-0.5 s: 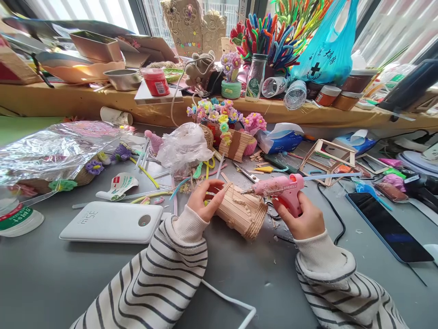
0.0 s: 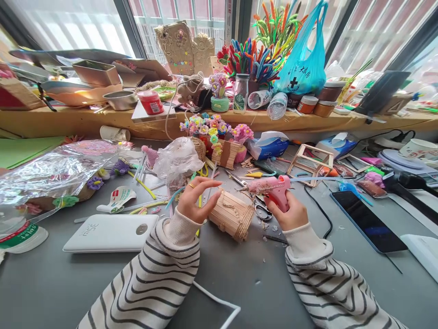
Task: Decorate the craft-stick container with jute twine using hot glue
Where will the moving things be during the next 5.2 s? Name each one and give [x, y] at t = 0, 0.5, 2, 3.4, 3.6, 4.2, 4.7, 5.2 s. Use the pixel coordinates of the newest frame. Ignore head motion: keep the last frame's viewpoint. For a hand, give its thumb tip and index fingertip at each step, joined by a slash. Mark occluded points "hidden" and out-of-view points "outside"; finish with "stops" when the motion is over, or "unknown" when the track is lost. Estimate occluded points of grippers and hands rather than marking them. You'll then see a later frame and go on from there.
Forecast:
long translucent glue stick: [320, 179] [324, 177] [308, 173] [309, 173] [314, 175] [316, 177] [317, 178] [350, 256]
left hand: [219, 193]/[221, 185] [233, 187]/[237, 185] [216, 190]/[218, 190] [215, 191]/[218, 188] [214, 190]/[216, 188] [208, 198]/[210, 196] [204, 196]/[210, 195] [298, 234]/[305, 254]
right hand: [265, 198]/[275, 203] [268, 196]/[274, 200] [262, 197]/[272, 206] [262, 195]/[268, 202] [263, 194]/[271, 200] [264, 193]/[272, 201] [266, 191]/[270, 195] [271, 190]/[277, 188]

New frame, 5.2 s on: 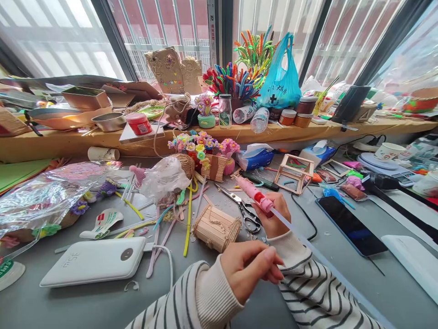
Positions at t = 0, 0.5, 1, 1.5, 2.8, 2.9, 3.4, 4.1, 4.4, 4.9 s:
pink hot glue gun: [256, 196] [255, 197] [261, 195] [258, 197] [256, 198] [257, 199] [263, 197] [267, 195] [268, 192] [253, 183]
craft-stick container: [217, 229] [217, 229] [217, 229] [217, 229] [217, 229] [217, 229] [223, 231] [218, 231] [220, 233] [223, 236]
long translucent glue stick: [328, 266] [283, 278] [264, 270] [264, 271] [263, 267] [266, 270] [285, 265] [330, 245] [335, 199] [293, 168]
left hand: [274, 249]/[284, 269] [278, 243]/[285, 266] [262, 237]/[270, 262] [260, 241]/[275, 264] [262, 234]/[274, 254] [264, 234]/[276, 255] [241, 242]/[238, 228] [212, 198]/[212, 200] [212, 202]/[210, 206] [212, 204]/[211, 209]
right hand: [256, 203]/[261, 201] [257, 205]/[266, 201] [261, 203]/[261, 198] [260, 206]/[260, 199] [257, 211]/[257, 198] [257, 211]/[257, 198] [260, 208]/[262, 201] [261, 203]/[266, 203] [267, 198]/[266, 197] [252, 191]/[253, 194]

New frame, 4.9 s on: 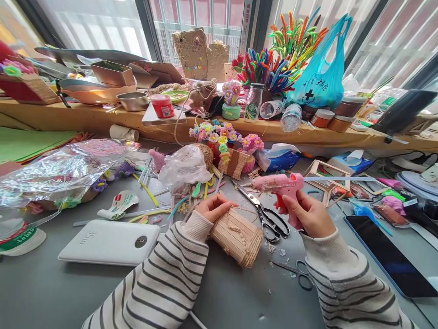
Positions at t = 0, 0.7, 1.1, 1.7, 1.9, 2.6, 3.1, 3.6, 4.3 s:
pink hot glue gun: [283, 187] [271, 202] [269, 207] stops
long translucent glue stick: [341, 179] [317, 171] [315, 178] stops
right hand: [283, 197]/[280, 199] [266, 214]/[278, 208] [266, 219]/[275, 208] [267, 218]/[275, 205] [268, 217]/[274, 209] [270, 218]/[274, 205] [271, 216]/[274, 209] [271, 218]/[274, 204] [271, 218]/[275, 204]

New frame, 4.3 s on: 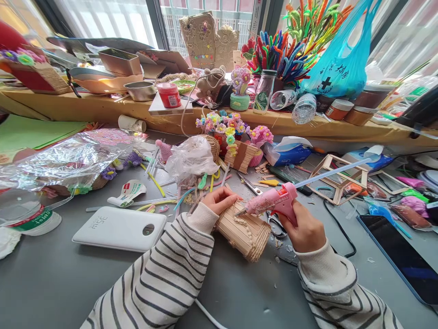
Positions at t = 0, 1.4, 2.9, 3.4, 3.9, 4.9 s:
pink hot glue gun: [277, 200] [279, 201] [273, 198] [275, 200] [277, 201] [302, 190]
long translucent glue stick: [333, 173] [336, 173] [373, 143] [374, 144] [379, 146] [397, 145]
right hand: [279, 212]/[285, 199] [275, 212]/[285, 205] [280, 206]/[285, 183] [282, 206]/[288, 184] [284, 206]/[290, 184] [298, 199]/[309, 187]

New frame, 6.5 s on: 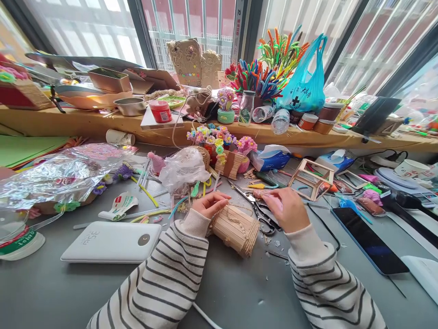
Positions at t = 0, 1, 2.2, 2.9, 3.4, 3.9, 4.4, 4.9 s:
left hand: [228, 200]/[226, 205] [226, 201]/[218, 205] [228, 207]/[220, 202] [230, 213]/[222, 203] stops
right hand: [263, 198]/[267, 197] [246, 206]/[242, 206] [243, 217]/[236, 214] stops

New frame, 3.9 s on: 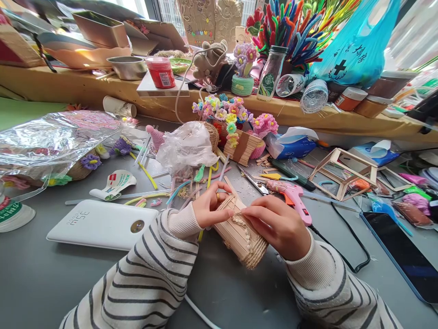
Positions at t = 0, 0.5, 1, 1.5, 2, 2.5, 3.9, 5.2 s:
craft-stick container: [241, 233] [241, 233] [242, 233] [242, 234] [242, 234] [243, 234] [243, 235] [236, 218]
jute twine piece: [240, 222] [240, 222] [241, 222] [240, 223] [240, 223] [240, 223] [240, 224] [233, 213]
left hand: [239, 212]/[230, 194] [238, 213]/[230, 195] [238, 213]/[230, 195] [239, 213]/[231, 195] [239, 214]/[231, 195] [238, 214]/[230, 195] [237, 214]/[231, 195] [229, 197]/[222, 183]
right hand: [250, 216]/[242, 214] [250, 217]/[241, 214] [251, 217]/[243, 213] [252, 218]/[243, 217] [251, 219]/[242, 217] [252, 220]/[244, 220] [251, 220]/[242, 219] [256, 211]/[247, 202]

